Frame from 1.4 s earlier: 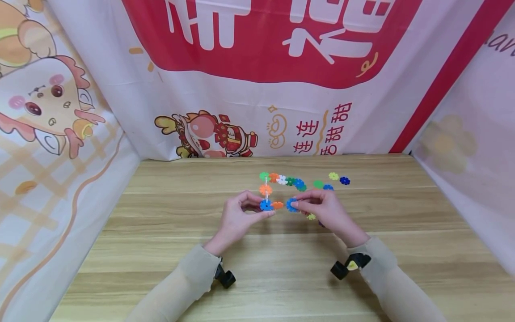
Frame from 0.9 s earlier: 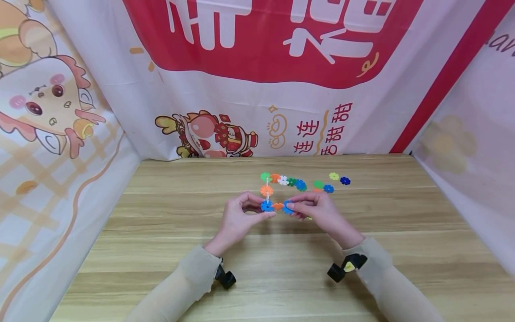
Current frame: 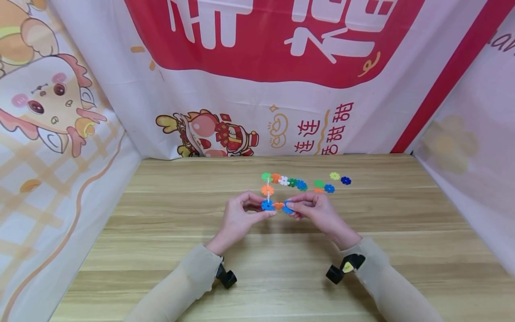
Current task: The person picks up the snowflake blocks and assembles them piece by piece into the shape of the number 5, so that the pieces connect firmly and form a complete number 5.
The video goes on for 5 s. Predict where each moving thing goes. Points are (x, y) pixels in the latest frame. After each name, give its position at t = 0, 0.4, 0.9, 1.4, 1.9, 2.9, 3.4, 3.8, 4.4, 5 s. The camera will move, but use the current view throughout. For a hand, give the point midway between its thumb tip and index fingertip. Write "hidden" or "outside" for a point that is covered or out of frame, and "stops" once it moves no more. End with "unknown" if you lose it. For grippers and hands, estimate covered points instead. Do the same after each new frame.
multicolored snowflake block chain: (268, 191) (268, 189) (265, 185) (267, 187) (262, 205) (271, 212) (281, 209) (276, 211) (268, 221) (266, 225)
blue snowflake block: (288, 207) (288, 207) (287, 201) (288, 200) (287, 202) (276, 191) (275, 187) (276, 188) (280, 197) (282, 202)
yellow snowflake block: (311, 215) (311, 215) (311, 215) (311, 215) (311, 215) (311, 215) (311, 213) (309, 211) (297, 194) (290, 194)
left hand: (266, 207) (267, 204) (264, 202) (268, 199) (274, 199) (270, 194) (270, 191) (271, 189) (274, 194) (275, 199)
right hand: (284, 202) (282, 201) (283, 198) (286, 198) (286, 199) (300, 197) (306, 213) (306, 210) (296, 192) (290, 192)

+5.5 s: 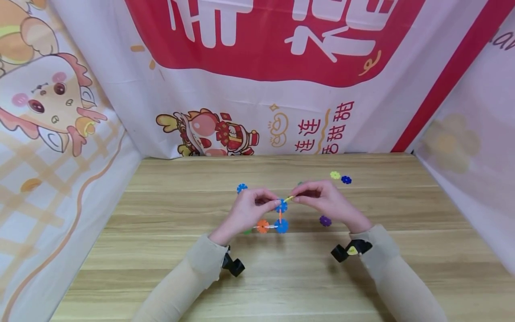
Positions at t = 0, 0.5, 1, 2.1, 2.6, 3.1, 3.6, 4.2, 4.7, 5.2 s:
purple snowflake block: (325, 220) (325, 220) (325, 220) (325, 220) (325, 220) (325, 220) (325, 220) (325, 220) (324, 217) (315, 209)
right hand: (288, 197) (288, 201) (287, 202) (288, 205) (287, 206) (304, 196) (319, 216) (320, 219) (318, 216) (310, 207)

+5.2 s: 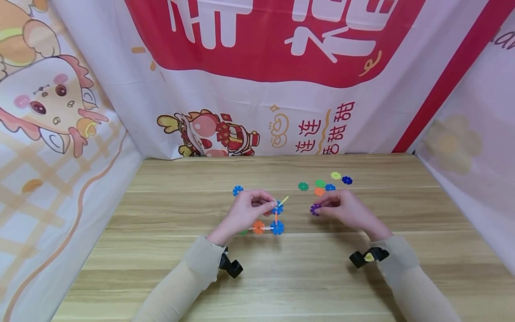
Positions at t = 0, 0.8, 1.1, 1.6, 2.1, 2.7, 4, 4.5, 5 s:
purple snowflake block: (315, 209) (302, 195) (297, 193) (294, 196) stops
right hand: (310, 208) (298, 192) (294, 188) (291, 190) (289, 192) stops

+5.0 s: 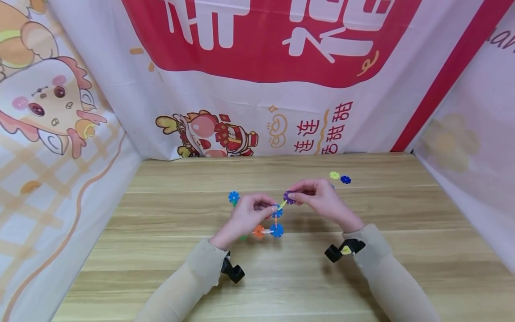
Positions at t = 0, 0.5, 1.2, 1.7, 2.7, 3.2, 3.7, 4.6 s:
multicolored snowflake block chain: (259, 232) (259, 233) (259, 234) (258, 234) (267, 240) (264, 240) stops

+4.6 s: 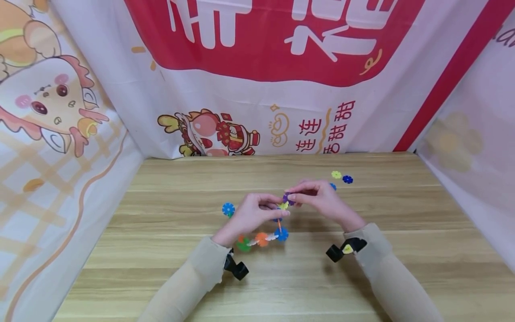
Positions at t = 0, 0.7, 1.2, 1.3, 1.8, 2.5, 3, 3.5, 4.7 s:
multicolored snowflake block chain: (262, 240) (276, 240) (279, 241) (279, 241) (279, 241) (279, 243) (280, 245) (275, 248) (274, 255)
yellow snowflake block: (284, 206) (277, 198) (277, 200) (277, 200) (278, 200) (280, 202) (281, 203) (280, 205) (281, 210)
purple snowflake block: (289, 199) (279, 188) (279, 189) (279, 189) (278, 190) (280, 192) (282, 192) (283, 196) (286, 202)
orange snowflake block: hidden (319, 191) (319, 191) (319, 190) (316, 190) (302, 185) (295, 186) (294, 190) (292, 196)
left hand: (282, 207) (275, 190) (274, 190) (273, 190) (273, 191) (275, 193) (277, 193) (279, 196) (281, 201)
right hand: (284, 193) (301, 176) (319, 188) (317, 189) (314, 190) (299, 184) (294, 185) (292, 190) (291, 195)

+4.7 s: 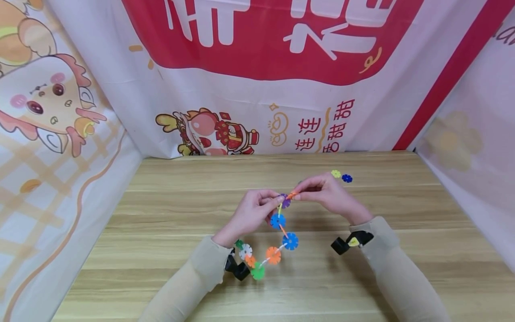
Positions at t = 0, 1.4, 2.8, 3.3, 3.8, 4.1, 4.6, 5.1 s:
right hand: (290, 195) (297, 182) (297, 185) (298, 184) (298, 180) (298, 177) (295, 180) (292, 181)

